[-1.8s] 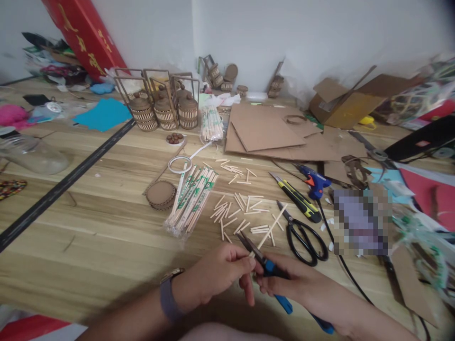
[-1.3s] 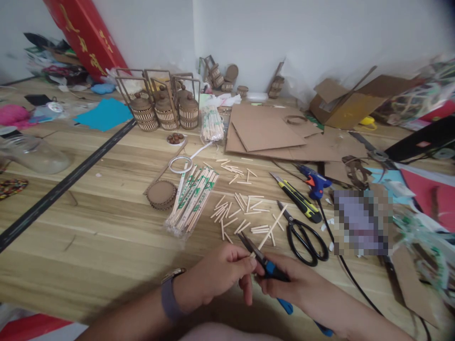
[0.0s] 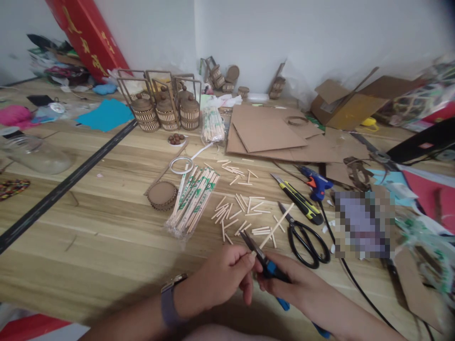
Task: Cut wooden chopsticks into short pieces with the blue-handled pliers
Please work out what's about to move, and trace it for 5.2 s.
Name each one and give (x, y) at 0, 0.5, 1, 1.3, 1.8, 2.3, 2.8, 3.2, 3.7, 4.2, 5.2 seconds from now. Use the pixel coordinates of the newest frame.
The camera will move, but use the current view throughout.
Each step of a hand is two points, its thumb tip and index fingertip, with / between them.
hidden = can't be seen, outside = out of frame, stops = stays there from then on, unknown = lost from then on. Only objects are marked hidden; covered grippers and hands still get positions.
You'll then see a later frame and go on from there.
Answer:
blue-handled pliers: (271, 269) (270, 268) (270, 268) (269, 264) (274, 241) (269, 241) (265, 241) (281, 251) (270, 258) (262, 250) (264, 254)
wooden chopstick: (272, 232) (272, 231) (273, 232) (274, 229) (277, 226) (284, 237) (287, 236) (276, 243) (271, 240) (246, 224) (236, 211)
left hand: (256, 252)/(260, 273) (258, 251)/(260, 272) (257, 253)/(256, 274) (255, 249)/(254, 270) (247, 245)/(244, 260) (241, 246)/(242, 253) (239, 245)/(241, 252) (252, 234)/(248, 254) (259, 256)/(259, 278) (252, 233)/(252, 244) unknown
right hand: (262, 282)/(259, 278) (261, 281)/(259, 277) (263, 279)/(259, 278) (256, 268)/(257, 272) (263, 239)/(259, 232) (260, 238)/(263, 242) (257, 238)/(262, 244) (263, 247)/(261, 248) (256, 255)/(245, 236) (246, 252)/(249, 228) (261, 244)/(245, 254)

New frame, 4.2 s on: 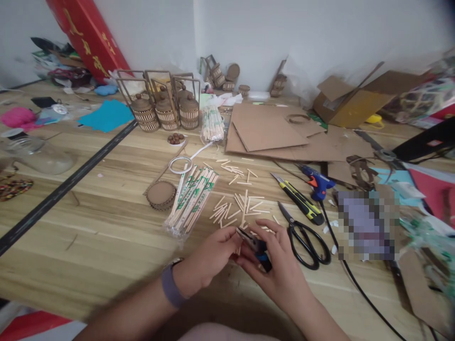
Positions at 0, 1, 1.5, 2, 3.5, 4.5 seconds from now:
blue-handled pliers: (260, 250) (261, 255) (245, 263) (268, 257) (265, 259) (264, 256)
wooden chopstick: (244, 224) (234, 211) (229, 205) (242, 214) (259, 231) (259, 228)
short chopstick piece: hidden hidden (226, 226) (233, 229) (243, 246) (243, 243)
right hand: (244, 253)/(247, 228) (258, 245)/(243, 254) (245, 273)/(232, 258) (264, 273)/(257, 268) (263, 278)/(251, 268) (259, 272)/(250, 267)

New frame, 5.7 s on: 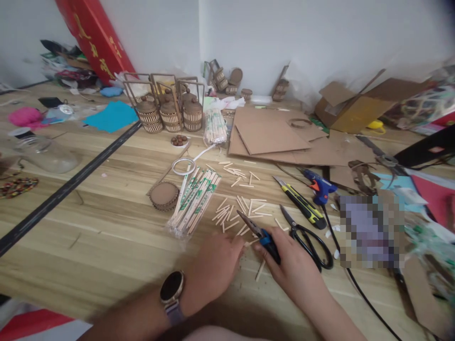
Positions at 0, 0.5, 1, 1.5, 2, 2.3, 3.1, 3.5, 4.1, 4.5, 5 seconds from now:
blue-handled pliers: (264, 238) (254, 238) (272, 247) (251, 255) (252, 250) (253, 247) (277, 266) (270, 261) stops
wooden chopstick: (260, 239) (260, 243) (260, 248) hidden hidden hidden (245, 244) (252, 247) (254, 244) stops
left hand: (240, 247)/(242, 253) (235, 254)/(236, 259) (254, 240)/(251, 257) (251, 251)/(258, 259) (255, 247)/(261, 253) (255, 241)/(258, 252) (253, 242)/(244, 257) (255, 249)/(251, 265) (252, 249)/(248, 264) stops
right hand: (259, 241)/(257, 235) (253, 240)/(256, 239) (258, 249)/(257, 238) (246, 261)/(244, 232) (242, 256)/(244, 233) (242, 259)/(248, 233) (273, 275)/(269, 279) (261, 269)/(255, 267) (256, 269)/(251, 267) stops

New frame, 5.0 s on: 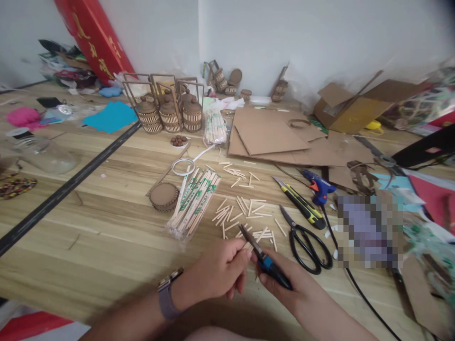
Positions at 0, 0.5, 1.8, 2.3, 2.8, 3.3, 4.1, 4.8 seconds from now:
blue-handled pliers: (267, 261) (293, 239) (255, 255) (265, 241) (257, 247) (258, 247) (263, 244) (288, 235)
left hand: (251, 249)/(248, 268) (246, 242)/(244, 258) (256, 247)/(252, 257) (254, 238)/(253, 254) (255, 236)/(255, 253) (251, 232)/(257, 247) (198, 207)/(192, 210) (231, 230)/(221, 242)
right hand: (256, 270)/(249, 266) (277, 246)/(271, 239) (263, 263)/(248, 255) (247, 254)/(247, 233) (242, 259)/(244, 234) (241, 258)/(246, 235) (252, 249)/(251, 234) (273, 232)/(269, 225)

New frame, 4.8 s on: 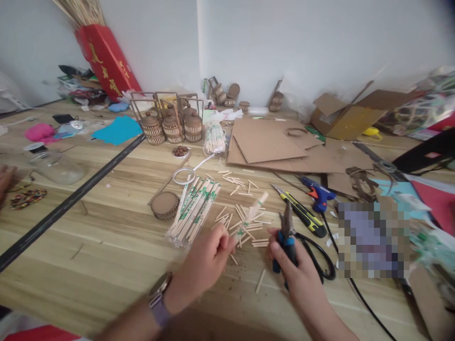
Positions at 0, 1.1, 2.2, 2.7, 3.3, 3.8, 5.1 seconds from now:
blue-handled pliers: (287, 242) (311, 234) (319, 269) outside (248, 270) (296, 250) (301, 244)
wooden chopstick: (247, 220) (276, 251) (221, 239) (238, 266) (246, 291) (293, 271) (291, 258)
wooden chopstick: (250, 222) (278, 254) (223, 242) (240, 271) (244, 293) (298, 274) (297, 262)
clear chopstick wrapper with green print: (245, 225) (263, 265) hidden hidden hidden hidden hidden
left hand: (228, 238)/(219, 250) (253, 272)/(238, 274) (205, 209)/(187, 221) (229, 228)/(204, 236) (240, 239)/(231, 245) outside (276, 250)/(277, 260)
right hand: (270, 239)/(268, 233) (298, 225)/(294, 225) (315, 275)/(310, 274) outside/(451, 248) (247, 283)/(238, 275) (291, 258)/(290, 260) (293, 250)/(294, 251)

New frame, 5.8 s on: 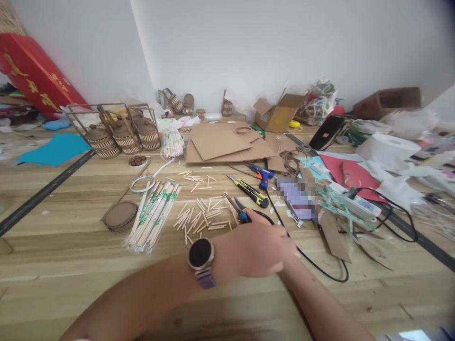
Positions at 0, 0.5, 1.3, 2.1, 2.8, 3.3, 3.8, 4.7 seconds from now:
blue-handled pliers: (248, 215) (248, 216) (226, 213) (218, 237) (242, 258) (236, 271) stops
wooden chopstick: (242, 230) (243, 230) (208, 219) (197, 215) (206, 219) (225, 239) (225, 241) (228, 243)
wooden chopstick: (246, 232) (245, 233) hidden hidden (230, 237) stops
left hand: (278, 254)/(285, 262) (250, 215)/(249, 231) (216, 236)/(215, 251) (208, 232)/(210, 246) (213, 239)/(213, 253) (222, 266)/(226, 283) (225, 269)/(227, 287) (225, 271)/(232, 287)

